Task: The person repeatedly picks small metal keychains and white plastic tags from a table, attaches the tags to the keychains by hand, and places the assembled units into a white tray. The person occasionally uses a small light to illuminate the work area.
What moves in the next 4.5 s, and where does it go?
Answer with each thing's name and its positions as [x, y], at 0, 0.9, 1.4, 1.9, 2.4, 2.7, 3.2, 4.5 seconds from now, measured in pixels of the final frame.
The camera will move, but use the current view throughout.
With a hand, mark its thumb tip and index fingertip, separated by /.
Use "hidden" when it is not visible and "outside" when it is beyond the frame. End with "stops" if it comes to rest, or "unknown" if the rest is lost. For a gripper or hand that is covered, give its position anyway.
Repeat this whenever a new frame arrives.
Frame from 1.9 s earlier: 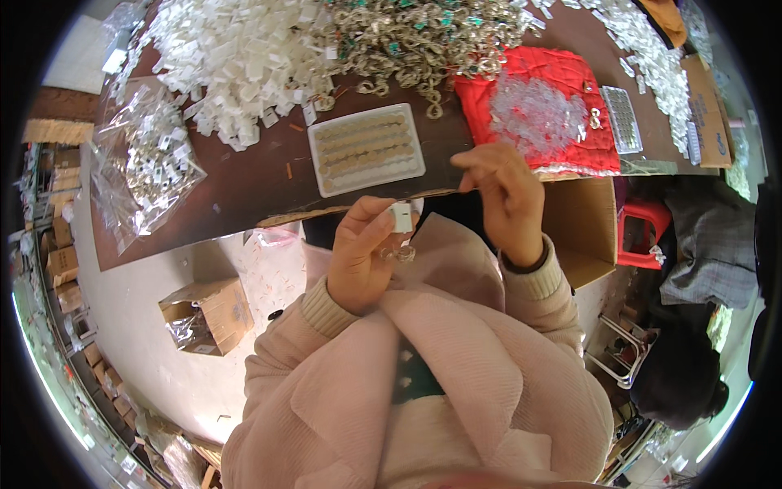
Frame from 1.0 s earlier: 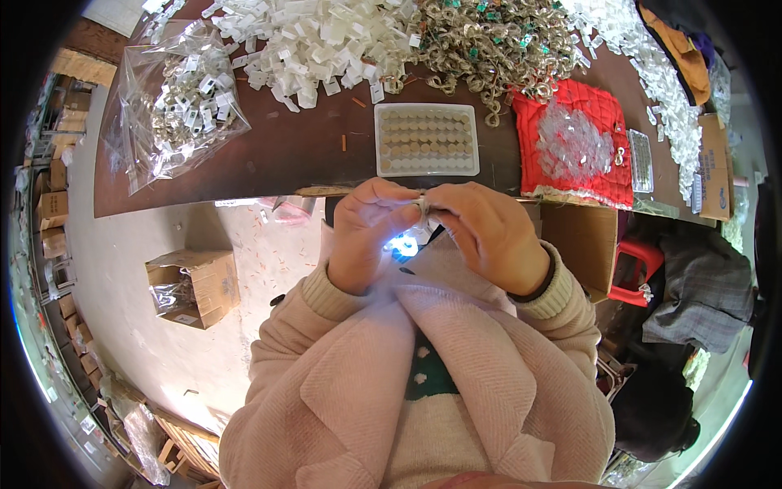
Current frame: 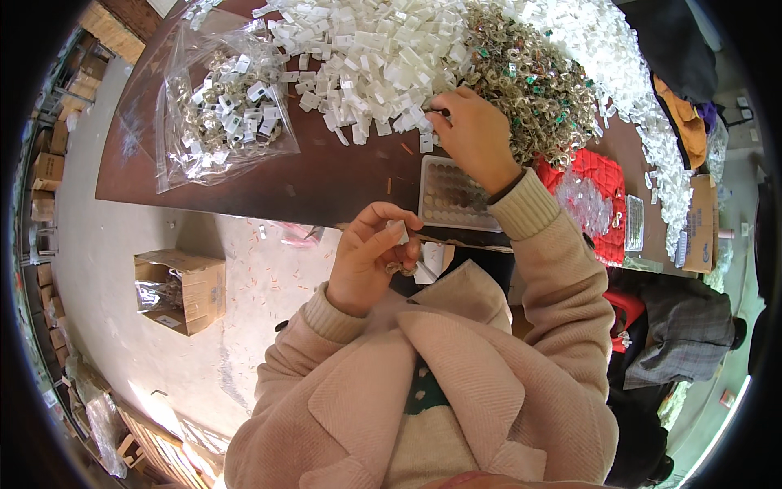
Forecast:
white battery case with coiled LED wire: [397, 236] [374, 213] [370, 208] [367, 202] [364, 198] [375, 214] [397, 245] hidden
white hinged plastic battery case: hidden hidden hidden hidden [394, 172] [430, 207] [421, 221] [410, 213]
coiled LED wire with green circuit board: hidden [444, 200] [418, 206] [439, 221] [450, 219] [453, 226] [440, 232] [443, 247]
left hand: [393, 227]/[401, 219] [407, 210]/[401, 183] [400, 210]/[409, 208] [356, 142]/[337, 136] [387, 193]/[382, 168] [423, 233]/[420, 204] [426, 242]/[415, 221] [412, 238]/[396, 225]
right hand: [433, 115]/[439, 108] [437, 198]/[435, 186] [431, 222]/[431, 203] [446, 230]/[450, 214] [456, 226]/[456, 209] [462, 229]/[463, 217] [454, 239]/[454, 227] [446, 251]/[458, 226]

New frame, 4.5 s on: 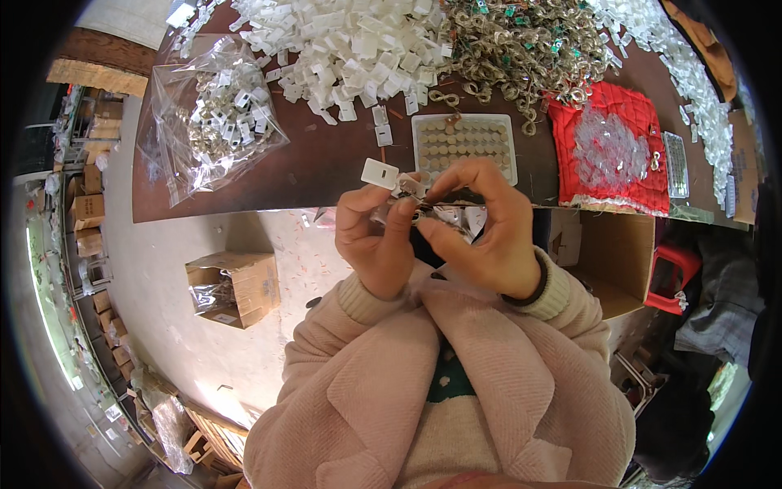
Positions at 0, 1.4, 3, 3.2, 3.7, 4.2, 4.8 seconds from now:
coiled LED wire with green circuit board: [434, 210] [414, 208] [412, 225] [413, 222] [420, 226] [420, 226] [422, 237]
left hand: [401, 205]/[380, 194] [389, 206]/[376, 195] [387, 200]/[383, 187] [395, 205]/[390, 191] [393, 202]/[388, 191] [393, 199]/[391, 187] [396, 201]/[397, 190]
right hand: [438, 215]/[443, 184] [421, 220]/[415, 200] [426, 186]/[417, 166] [426, 205]/[409, 183] [440, 187]/[428, 165] [436, 177]/[432, 165] [428, 208]/[419, 190]

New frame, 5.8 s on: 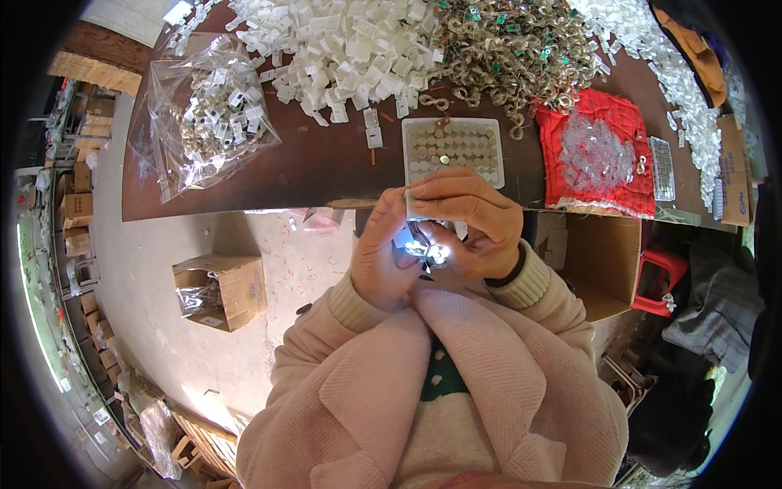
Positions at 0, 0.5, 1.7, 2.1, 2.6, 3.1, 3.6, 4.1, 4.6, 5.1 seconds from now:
white hinged plastic battery case: [412, 205] [411, 202] [461, 215] [462, 215] [428, 216] [347, 218] [347, 216] [357, 207] [370, 197] [376, 203]
coiled LED wire with green circuit board: [426, 252] [423, 247] [467, 254] [466, 254] [431, 250] [364, 246] [374, 246] [385, 245] hidden hidden
white hinged plastic battery case: [373, 128] [373, 128] [373, 128] [373, 128] [373, 128] [374, 130] [363, 191] [376, 192] [402, 179] [395, 191]
coiled LED wire with small circuit board: [435, 105] [435, 105] [435, 105] [435, 105] [435, 105] [435, 105] [435, 105] [440, 107] [435, 165] [418, 190]
left hand: [391, 202]/[409, 196] [389, 200]/[418, 198] [444, 211]/[451, 199] [444, 214]/[446, 201] [417, 217]/[413, 204] [340, 199]/[348, 193] [371, 209]/[361, 190] [372, 204]/[379, 196] [411, 199]/[387, 169] [407, 201]/[382, 170]
right hand: [422, 223]/[420, 207] [450, 235]/[431, 210] [561, 176]/[560, 168] [480, 208]/[480, 200] [443, 213]/[440, 208] [380, 125]/[378, 122] [377, 194]/[380, 189] [456, 122]/[448, 114] [448, 168]/[441, 154] [435, 198]/[427, 180]

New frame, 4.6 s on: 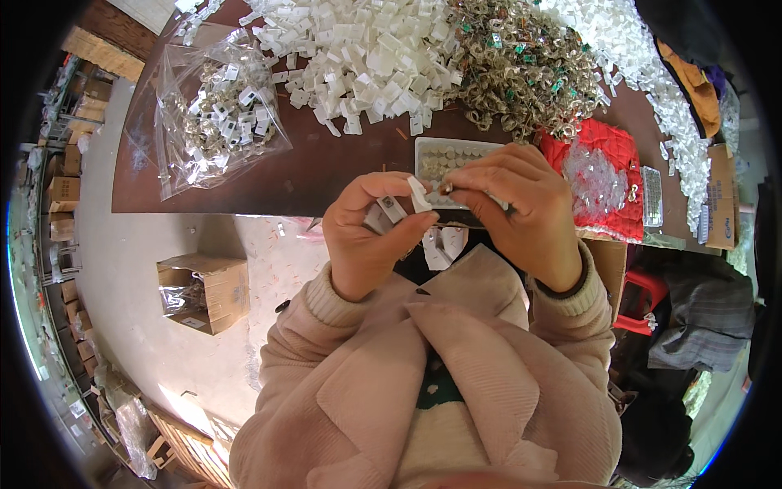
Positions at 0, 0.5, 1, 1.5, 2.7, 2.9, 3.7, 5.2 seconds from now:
white hinged plastic battery case: [420, 198] [411, 209] [391, 193] [406, 202] [397, 199] [396, 191] [393, 203] [415, 214]
coiled LED wire with small circuit board: [455, 187] [436, 210] [426, 215] [460, 217] [441, 229] [439, 230] [448, 225] [424, 262]
left hand: [427, 218]/[407, 187] [421, 219]/[401, 187] [408, 215]/[396, 184] [417, 224]/[409, 195] [405, 226]/[385, 213] [404, 222]/[387, 209] [402, 227]/[379, 220] [402, 227]/[397, 216]
right hand: [465, 191]/[462, 178] [450, 219]/[446, 201] [441, 221]/[437, 201] [448, 212]/[452, 199] [429, 236]/[428, 218] [429, 225]/[429, 206] [426, 226]/[441, 211] [489, 194]/[487, 180]

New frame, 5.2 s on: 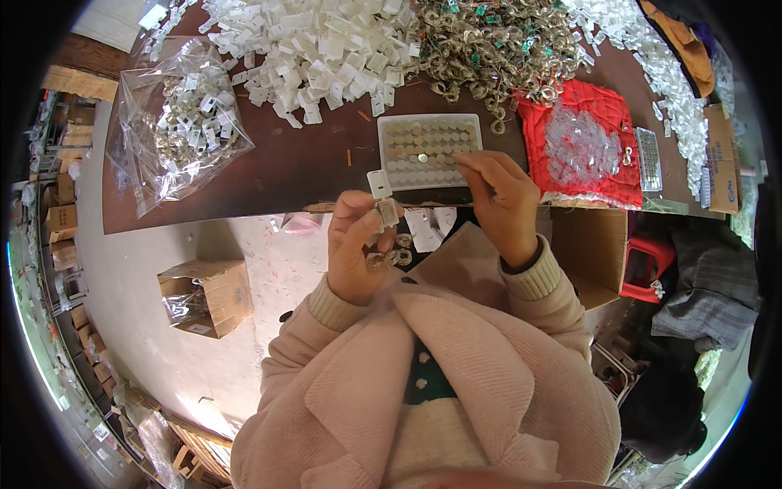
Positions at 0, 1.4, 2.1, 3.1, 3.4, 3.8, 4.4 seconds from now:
white hinged plastic battery case: [384, 198] [398, 190] [394, 190] [385, 191] [403, 206] [388, 209] [380, 206]
coiled LED wire with small circuit board: [398, 248] [406, 243] [403, 242] [399, 254] [409, 264] [407, 258] [401, 261]
left hand: [371, 214]/[365, 202] [391, 218]/[386, 199] [382, 207]/[381, 193] [377, 210]/[379, 197] [383, 218]/[391, 204] [376, 210]/[386, 193] [361, 208]/[374, 209]
right hand: [464, 168]/[459, 154] [420, 215]/[408, 202] [444, 169]/[435, 154] [405, 227]/[395, 202] [407, 190]/[397, 178] [406, 229]/[400, 215] [399, 228]/[388, 210]

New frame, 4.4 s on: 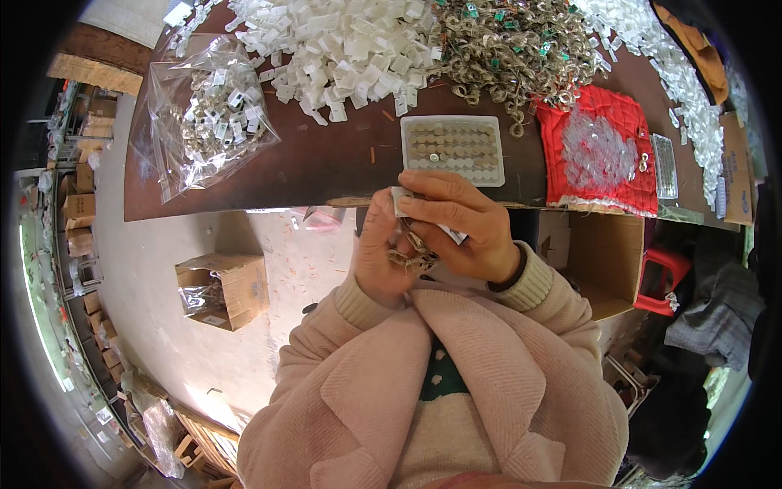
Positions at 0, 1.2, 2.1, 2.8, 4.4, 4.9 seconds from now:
white hinged plastic battery case: [401, 202] [463, 218] [457, 215] [452, 213] [427, 207] [345, 166]
coiled LED wire with small circuit board: [419, 257] [465, 259] [458, 259] [447, 246] [426, 248] hidden
left hand: [383, 204]/[395, 205] [449, 216]/[454, 206] [442, 212]/[447, 201] [440, 214]/[442, 198] [415, 212]/[416, 199] [330, 170]/[322, 157]
right hand: [418, 223]/[409, 204] [582, 173]/[583, 166] [599, 156]/[601, 148] [475, 222]/[465, 195] [446, 205]/[442, 197] [450, 203]/[444, 182]

